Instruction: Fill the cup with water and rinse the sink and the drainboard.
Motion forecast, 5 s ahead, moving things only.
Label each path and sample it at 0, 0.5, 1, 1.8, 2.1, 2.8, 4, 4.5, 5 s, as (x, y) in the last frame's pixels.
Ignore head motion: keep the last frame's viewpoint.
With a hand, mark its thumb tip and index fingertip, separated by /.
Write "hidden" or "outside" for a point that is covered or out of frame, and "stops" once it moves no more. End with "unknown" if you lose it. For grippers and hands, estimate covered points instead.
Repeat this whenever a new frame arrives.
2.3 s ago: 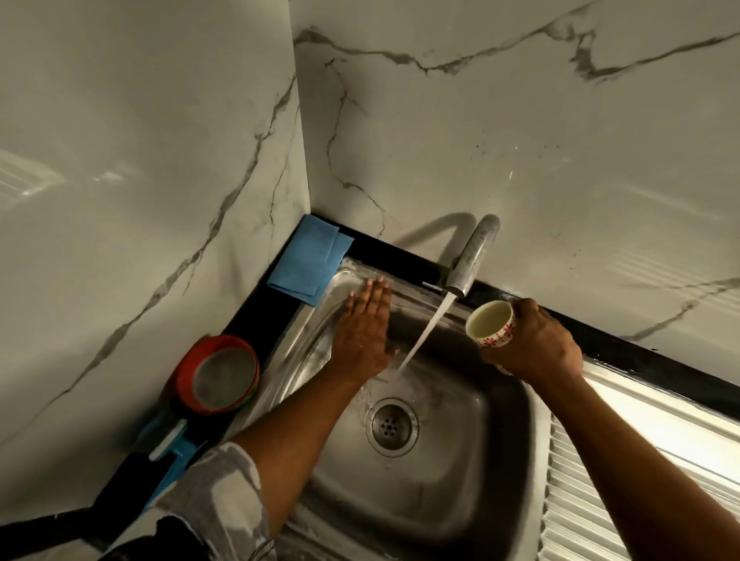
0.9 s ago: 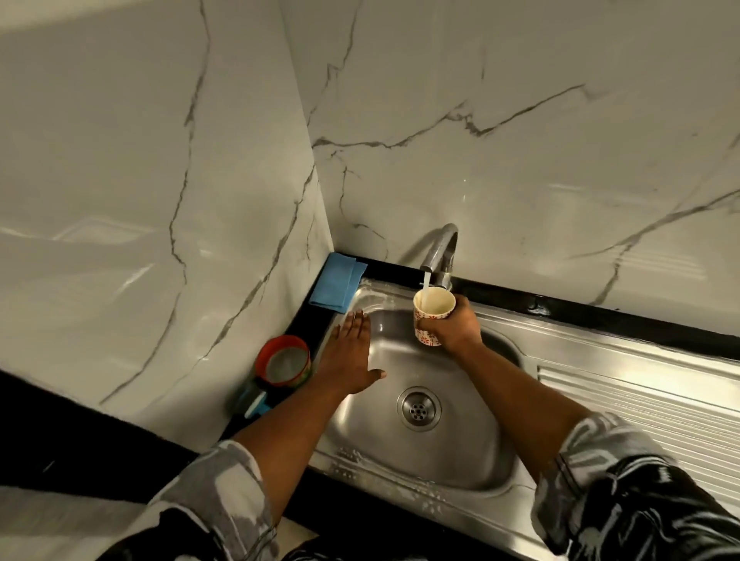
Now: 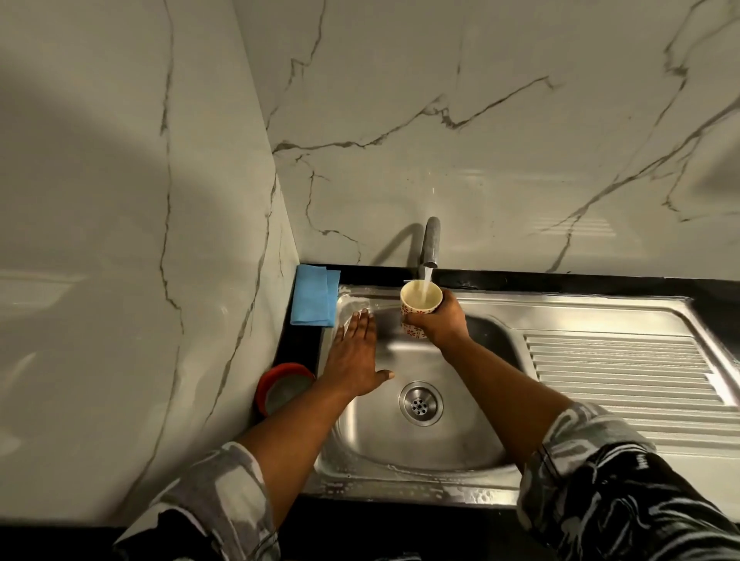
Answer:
cream cup with red flower pattern: (420, 305) (423, 303) (426, 298) (430, 301) (472, 341) (594, 466) (515, 466) (450, 445) (470, 447)
left hand: (395, 369)/(370, 312) (398, 368)/(372, 312) (400, 365)/(374, 312) (404, 382)/(372, 327) (426, 422)/(394, 368) (549, 495)/(499, 445) (463, 507)/(439, 467) (385, 453)/(374, 433) (433, 529)/(417, 475)
right hand: (401, 318)/(430, 293) (404, 316)/(433, 288) (408, 313)/(436, 285) (414, 319)/(439, 286) (458, 366)/(474, 329) (589, 506)/(585, 441) (528, 509)/(511, 440) (457, 486)/(452, 422) (481, 490)/(469, 425)

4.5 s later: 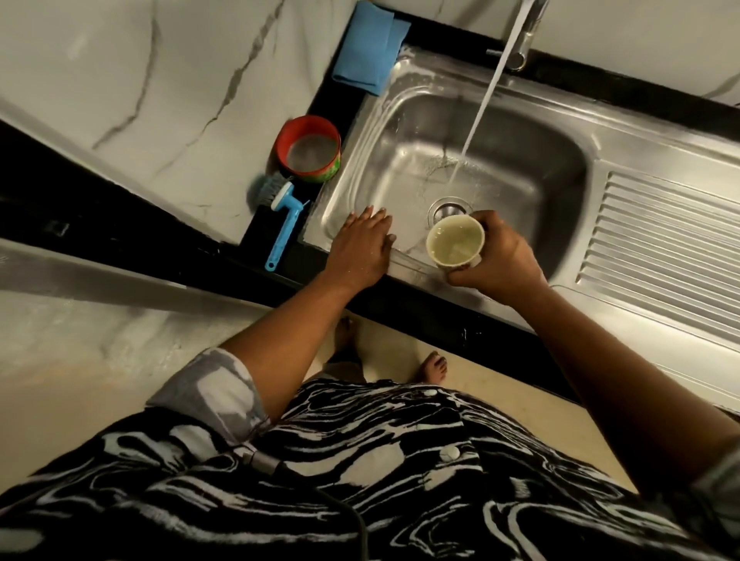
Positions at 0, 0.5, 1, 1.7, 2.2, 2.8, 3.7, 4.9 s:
cream cup with red flower pattern: (456, 243) (476, 252) (399, 224) (358, 216) (368, 219) (406, 237) (421, 244) (374, 204)
left hand: (390, 235)/(388, 218) (410, 305)/(414, 263) (362, 249)/(350, 214) (364, 257)/(327, 217) (372, 254)/(334, 210) (373, 269)/(336, 227) (383, 252)/(348, 220) (367, 253)/(340, 209)
right hand: (446, 278)/(468, 223) (468, 290)/(486, 232) (394, 259)/(415, 205) (353, 250)/(374, 194) (360, 256)/(383, 197) (406, 271)/(414, 211) (415, 279)/(434, 218) (362, 236)/(396, 186)

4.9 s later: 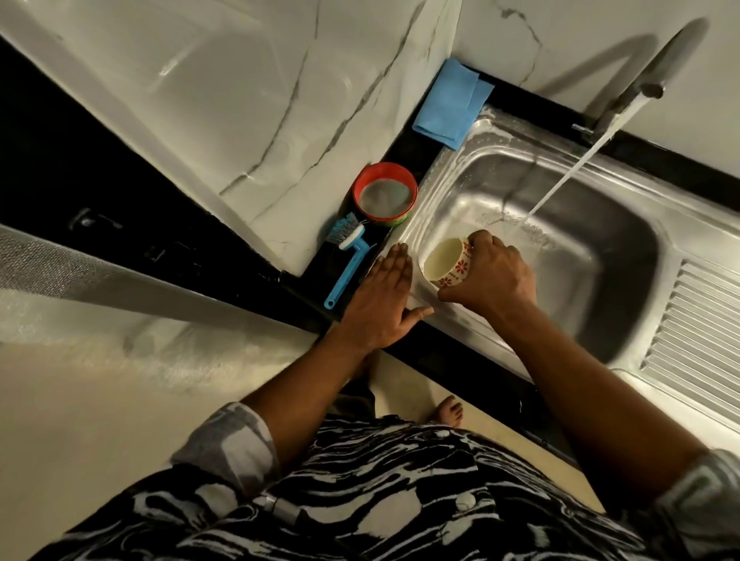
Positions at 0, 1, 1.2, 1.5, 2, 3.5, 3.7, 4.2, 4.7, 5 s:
cream cup with red flower pattern: (449, 263) (444, 251) (447, 257) (473, 288) (529, 240) (566, 171) stops
left hand: (428, 306)/(405, 256) (442, 292)/(437, 230) (439, 290)/(438, 240) (450, 306)/(434, 285) (455, 303)/(450, 267) (449, 297)/(432, 241) stops
right hand: (433, 293)/(472, 248) (427, 283)/(465, 234) (434, 289)/(470, 235) (464, 320)/(486, 261) (508, 246)/(540, 229) (536, 174)/(589, 168) (534, 177)/(589, 169) (537, 182)/(593, 172) (536, 177)/(589, 167) (537, 178)/(586, 167)

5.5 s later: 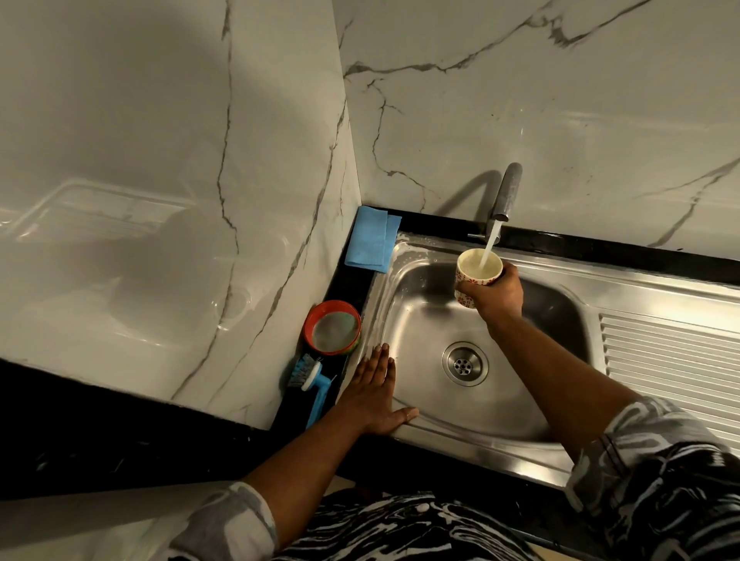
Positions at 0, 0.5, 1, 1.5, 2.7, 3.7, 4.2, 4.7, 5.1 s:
cream cup with red flower pattern: (478, 275) (477, 276) (434, 325) (414, 313) (430, 299) (400, 263) (411, 266) (419, 267) (421, 269)
folded blue cloth: (372, 239) (372, 239) (372, 239) (372, 239) (380, 219) (377, 210) (371, 216) (375, 220) (375, 220)
left hand: (416, 410)/(390, 354) (416, 410)/(391, 354) (409, 377)/(380, 330) (412, 374)/(384, 320) (369, 246)/(370, 242) (384, 243)/(384, 223) (402, 254)/(391, 218) (402, 259)/(404, 227) (412, 272)/(410, 231)
right hand: (455, 286)/(492, 266) (455, 288)/(491, 266) (424, 351)/(443, 313) (404, 340)/(425, 300) (412, 319)/(440, 293) (385, 271)/(414, 257) (394, 267)/(424, 264) (399, 266)/(430, 265) (402, 268)/(433, 265)

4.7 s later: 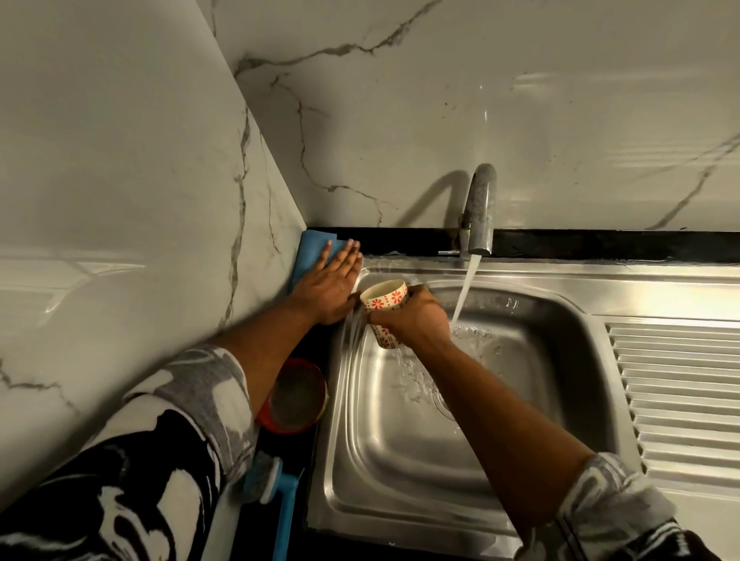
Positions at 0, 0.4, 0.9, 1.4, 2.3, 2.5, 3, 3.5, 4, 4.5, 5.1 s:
cream cup with red flower pattern: (385, 307) (388, 307) (403, 310) (408, 319) (383, 318) (378, 322) (390, 340) (463, 313) (464, 313) (467, 306) (464, 295)
folded blue cloth: (316, 257) (316, 257) (316, 257) (306, 265) (320, 272) stops
left hand: (365, 291)/(361, 250) (380, 303)/(369, 253) (399, 310)/(412, 262) (366, 282)/(343, 245) (371, 327)/(371, 276) (366, 315)/(354, 269) (380, 301)/(364, 263) (388, 342)/(376, 283) (395, 332)/(367, 274) (402, 334)/(362, 271) (398, 331)/(363, 270)
right hand: (359, 314)/(400, 298) (365, 313)/(402, 296) (382, 303)/(404, 304) (385, 331)/(422, 308) (366, 342)/(411, 300) (366, 352)/(402, 301) (402, 361)/(410, 308) (435, 330)/(482, 302) (437, 331)/(484, 298) (446, 328)/(483, 287) (439, 319)/(480, 276)

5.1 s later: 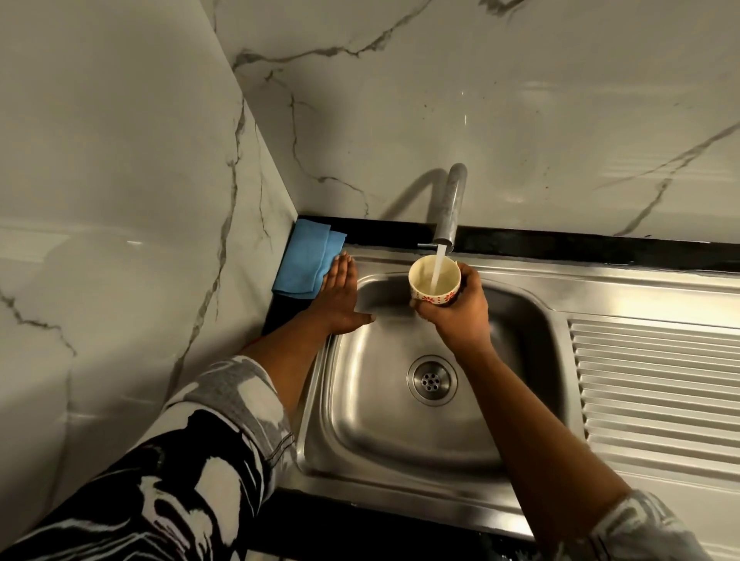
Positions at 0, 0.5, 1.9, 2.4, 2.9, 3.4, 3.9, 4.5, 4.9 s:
cream cup with red flower pattern: (435, 283) (431, 289) (447, 292) (460, 276) (462, 283) (453, 295) (450, 307) (386, 334) (440, 331)
left hand: (377, 316)/(347, 258) (373, 317)/(348, 257) (380, 314)/(351, 248) (398, 313)/(361, 249) (410, 324)/(384, 256) (395, 333)/(372, 266) (389, 347)/(360, 302) (371, 371)/(351, 318) (370, 418)/(342, 365)
right hand: (409, 304)/(451, 268) (405, 309)/(445, 275) (425, 315)/(461, 276) (450, 299)/(481, 257) (443, 307)/(477, 267) (435, 319)/(467, 278) (430, 333)/(463, 292) (376, 365)/(401, 313) (421, 360)/(456, 318)

